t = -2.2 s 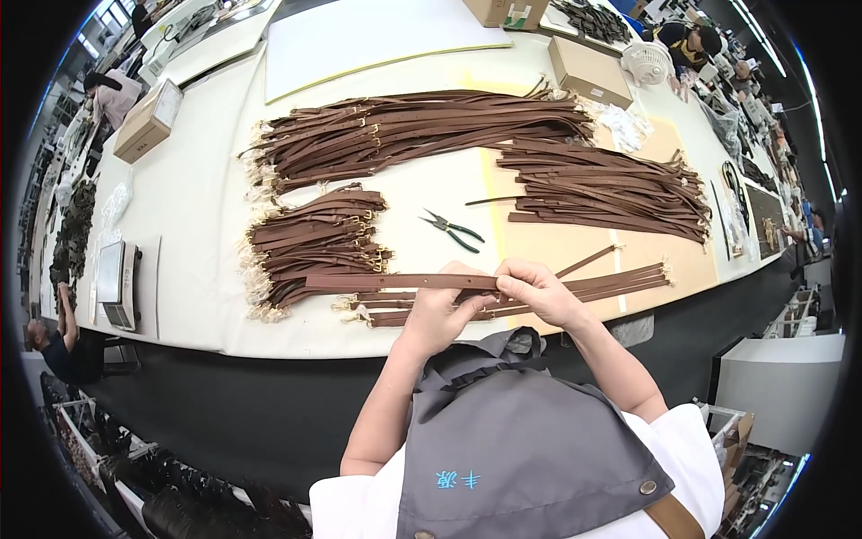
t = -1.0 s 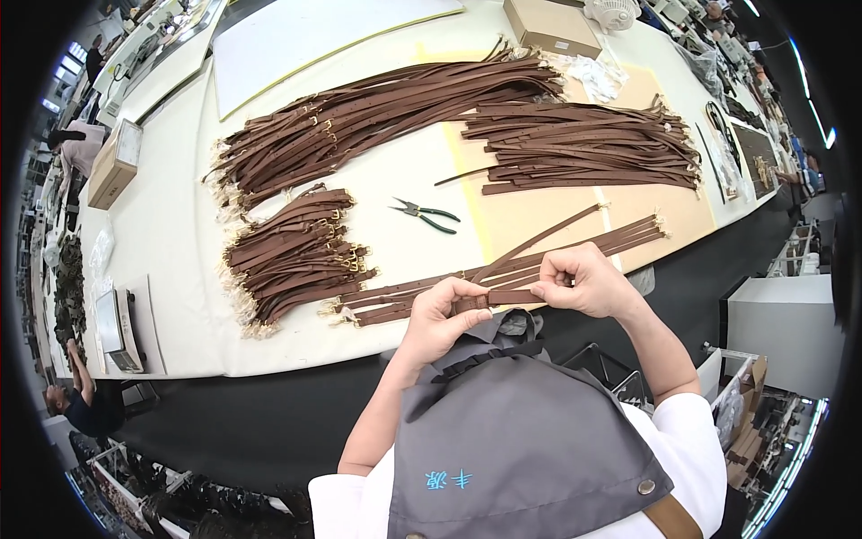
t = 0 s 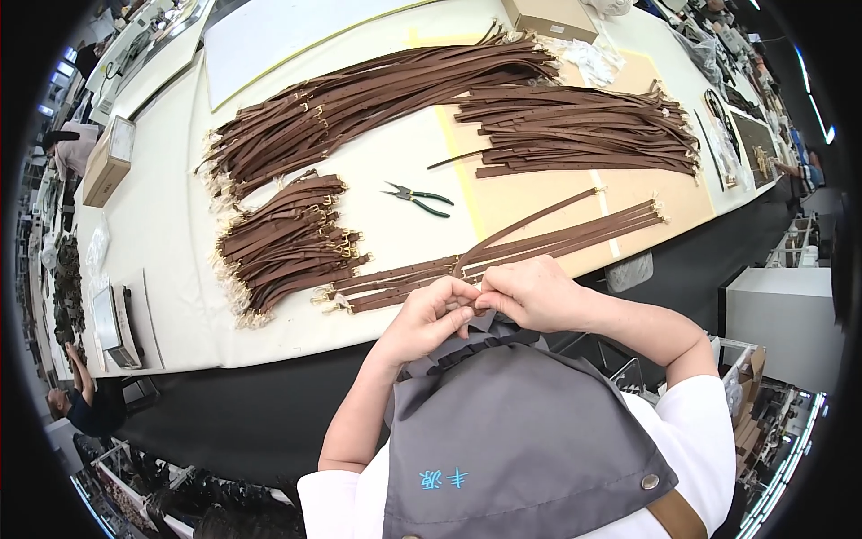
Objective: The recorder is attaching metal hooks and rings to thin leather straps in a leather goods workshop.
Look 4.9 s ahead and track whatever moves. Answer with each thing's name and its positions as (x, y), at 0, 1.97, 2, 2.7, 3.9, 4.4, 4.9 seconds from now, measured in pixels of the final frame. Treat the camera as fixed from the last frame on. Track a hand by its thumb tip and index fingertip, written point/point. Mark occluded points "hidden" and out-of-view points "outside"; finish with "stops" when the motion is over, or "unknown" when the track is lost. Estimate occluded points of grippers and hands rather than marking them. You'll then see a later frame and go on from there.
brown leather strap with gold hooks and buckle: (477, 294) (477, 325) (476, 324) (449, 320) (436, 285) (458, 264) (468, 273)
left hand: (471, 311)/(479, 296) (449, 332)/(449, 317) (447, 334)/(446, 321) (440, 329)/(429, 326) (307, 316)/(302, 314) (440, 284)/(440, 263) (356, 321)/(351, 308)
right hand: (484, 304)/(496, 296) (487, 343)/(487, 331) (486, 342)/(485, 330) (453, 324)/(460, 320) (450, 282)/(454, 291) (476, 257)/(475, 269) (636, 213)/(634, 208)

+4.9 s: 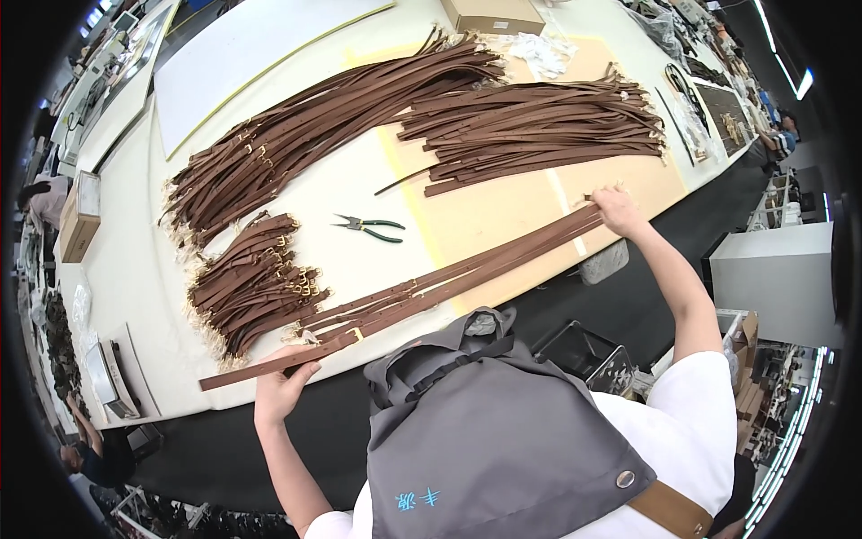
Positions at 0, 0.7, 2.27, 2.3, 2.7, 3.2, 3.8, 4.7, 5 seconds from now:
brown leather strap with gold hooks and buckle: (424, 299) (404, 306) (383, 330) (383, 331) (387, 338) (387, 340) (389, 349) (388, 347) (384, 356)
left hand: (320, 360)/(313, 348) (411, 320)/(401, 305) (383, 342)/(371, 330) (383, 343)/(372, 331) (387, 353)/(377, 336) (390, 352)/(381, 338) (391, 359)/(383, 345) (387, 356)/(380, 347) (387, 362)/(379, 351)
right hand: (602, 210)/(600, 205) (409, 300)/(412, 302) (388, 329)/(404, 325) (388, 329)/(404, 324) (390, 339)/(396, 330) (388, 335)/(397, 324) (391, 345)/(408, 346) (379, 341)/(389, 337) (388, 358)/(404, 362)

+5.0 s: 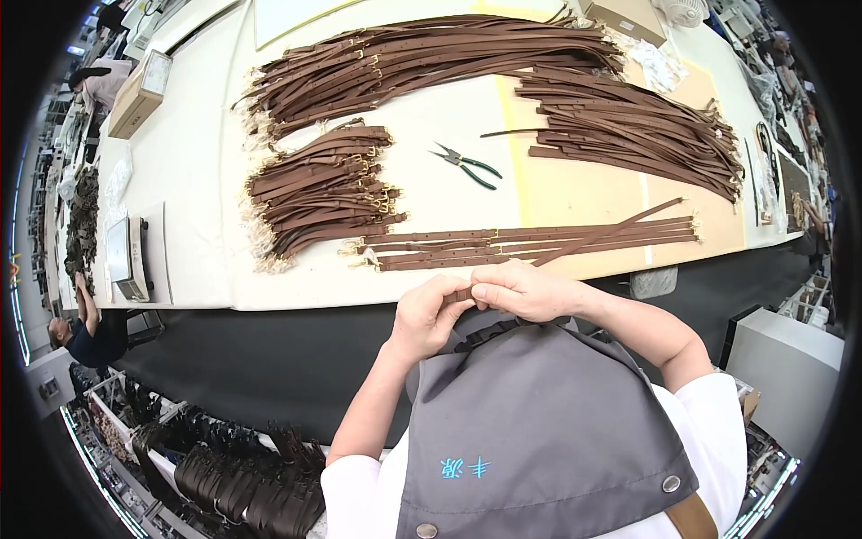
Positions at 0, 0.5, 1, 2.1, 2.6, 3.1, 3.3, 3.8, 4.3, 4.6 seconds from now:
brown leather strap with gold hooks and buckle: (470, 292) (461, 260) (449, 264) (435, 265) (429, 271) (433, 278) (437, 285) (442, 261) (460, 281) (446, 278)
left hand: (471, 300)/(467, 286) (426, 267)/(452, 256) (438, 255)/(468, 249) (417, 259)/(446, 245) (405, 264)/(436, 267) (411, 269)/(437, 261) (396, 272)/(422, 268) (390, 269)/(392, 233) (379, 261)/(400, 243) (352, 263)/(371, 243)
right hand: (478, 294)/(487, 305) (474, 264)/(476, 278) (466, 271)/(458, 263) (436, 269)/(427, 254) (425, 282)/(416, 283) (430, 289)/(428, 299) (434, 297)/(437, 305) (439, 268)/(439, 281) (458, 257)/(458, 300) (456, 282)/(467, 296)

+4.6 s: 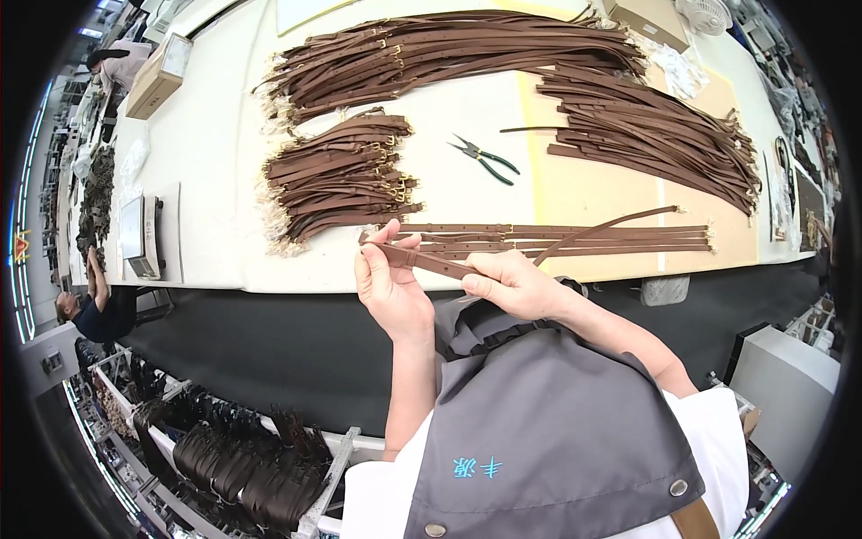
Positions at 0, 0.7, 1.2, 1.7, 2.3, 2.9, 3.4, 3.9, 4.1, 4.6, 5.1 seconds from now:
brown leather strap with gold hooks and buckle: (458, 271) (455, 269) (498, 259) (552, 259) (550, 268) (568, 262) stops
long brown leather strap with hook: hidden hidden hidden hidden (651, 144) (652, 171) (614, 188) (594, 189) (591, 189) (583, 190) (572, 189)
left hand: (364, 249)/(384, 231) (404, 243)/(425, 230) (357, 253)/(345, 238) (413, 242)/(399, 234) (413, 253)/(396, 240) (533, 180)/(525, 173) (468, 175)/(481, 173) (457, 190)/(458, 181) (450, 195)/(450, 184) (407, 193)/(422, 186) (380, 173)/(407, 153)
right hand: (467, 275)/(477, 289) (442, 250)/(444, 278) (529, 261)/(526, 248) (720, 243)/(721, 240) (650, 147)/(653, 141) (590, 181)/(599, 177) (645, 204)/(648, 188) (687, 211)/(687, 201) (681, 207)/(683, 198) (681, 203)/(682, 201) (657, 222)/(671, 204)

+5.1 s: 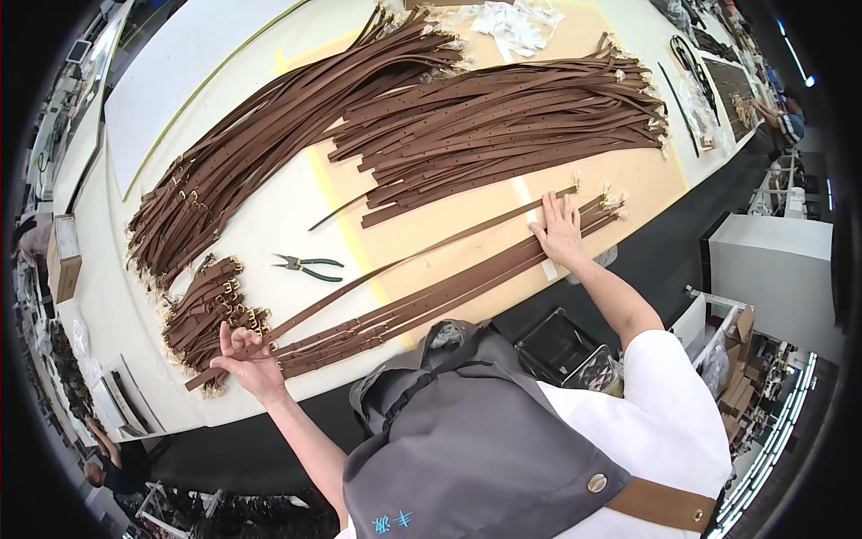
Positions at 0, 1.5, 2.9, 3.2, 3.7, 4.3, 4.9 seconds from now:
long brown leather strap with hook: (397, 261) (331, 348) (274, 402) (291, 423) (316, 377) (388, 342) (367, 352)
short brown leather strap with gold buckle: hidden hidden (191, 410) (205, 423) (290, 399) (349, 369) (346, 364)
left hand: (212, 361)/(226, 324) (232, 420)/(241, 390) (199, 418)/(183, 395) (220, 435)/(204, 414) (311, 400)/(298, 381) (370, 372)/(358, 353) (359, 365)/(349, 351)
right hand: (534, 224)/(546, 195) (277, 395)/(277, 383) (222, 397)/(232, 397) (228, 417)/(230, 406) (459, 364)/(372, 333) (504, 321)/(469, 302) (448, 355)/(414, 325)

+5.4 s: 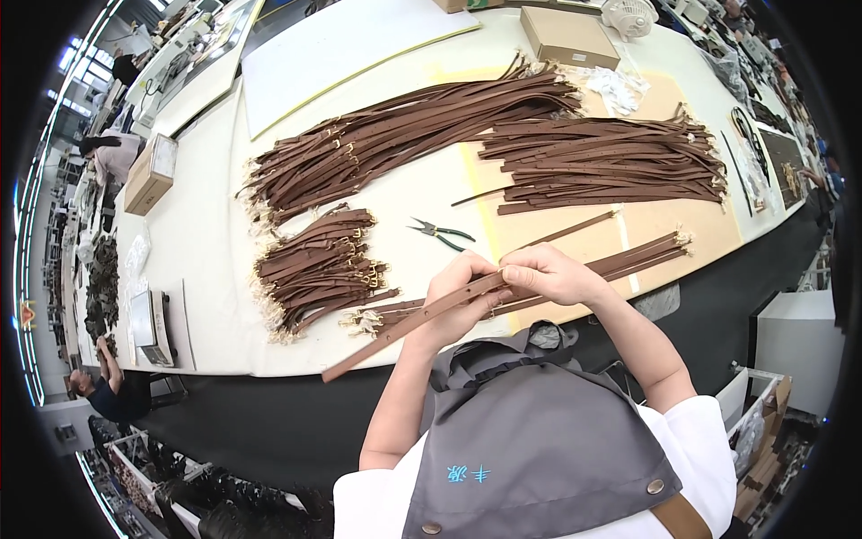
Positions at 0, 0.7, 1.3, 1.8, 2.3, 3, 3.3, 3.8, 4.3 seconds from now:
long brown leather strap with hook: (496, 278) (498, 288) (514, 280) (530, 283) (526, 281) (521, 283) (525, 270) (509, 300) (488, 300)
short brown leather strap with gold buckle: (478, 291) (473, 303) (483, 305) (490, 316) (489, 319) (482, 329) (480, 328) (465, 349) (475, 346)
left hand: (504, 291)/(493, 275) (492, 300)/(487, 289) (499, 307)/(491, 292) (505, 324)/(505, 303) (496, 327)/(499, 306) (489, 335)/(494, 315) (485, 332)/(487, 306) (464, 358)/(463, 342) (479, 354)/(478, 334)
right hand: (504, 269)/(499, 269) (504, 281)/(493, 289) (519, 267)/(526, 272) (538, 303)/(552, 304) (522, 315)/(528, 310) (498, 332)/(504, 327) (503, 329)/(494, 306) (504, 357)/(501, 349) (518, 352)/(525, 334)

